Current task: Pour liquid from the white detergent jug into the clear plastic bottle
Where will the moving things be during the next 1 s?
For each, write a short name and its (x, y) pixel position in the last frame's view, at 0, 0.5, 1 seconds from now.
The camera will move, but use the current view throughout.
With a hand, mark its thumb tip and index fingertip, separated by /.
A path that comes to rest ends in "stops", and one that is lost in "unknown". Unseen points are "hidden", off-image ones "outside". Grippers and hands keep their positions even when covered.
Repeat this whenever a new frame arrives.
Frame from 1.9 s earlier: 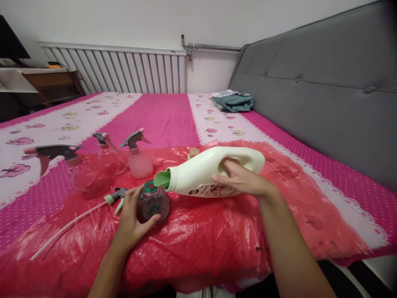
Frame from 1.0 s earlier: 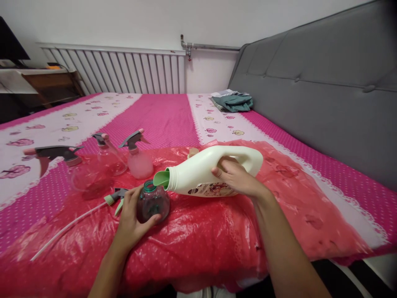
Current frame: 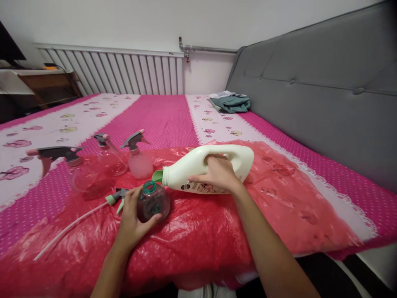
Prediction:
white detergent jug: (203, 170) (210, 167) (213, 166)
right hand: (190, 179)/(202, 164) (197, 171)/(205, 156) (203, 170)/(208, 153)

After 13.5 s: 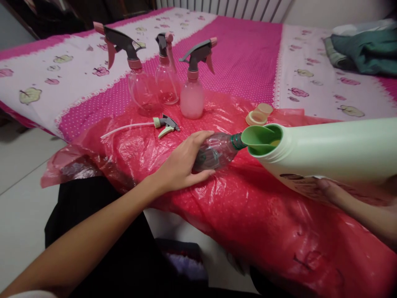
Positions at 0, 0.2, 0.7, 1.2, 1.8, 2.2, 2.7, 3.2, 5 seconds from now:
white detergent jug: hidden hidden hidden hidden (352, 152) (341, 148) stops
clear plastic bottle with green neck: (214, 151) (215, 151) (213, 151) (210, 147) (206, 147) (208, 145) stops
left hand: (215, 175)/(218, 133) (215, 174)/(218, 133) (215, 172)/(217, 133) (211, 165)/(210, 128) (210, 163)/(206, 126) (212, 162)/(210, 127) (212, 163)/(212, 129) stops

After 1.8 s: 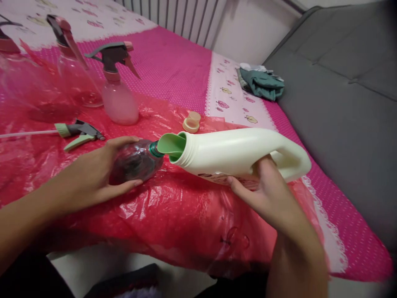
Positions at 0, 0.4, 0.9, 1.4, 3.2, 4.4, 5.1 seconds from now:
right hand: (232, 174)/(237, 156) (220, 169)/(238, 151) (219, 169)/(236, 153) (221, 170)/(234, 153) (217, 169)/(236, 148) (221, 171)/(235, 147) (226, 172)/(234, 154)

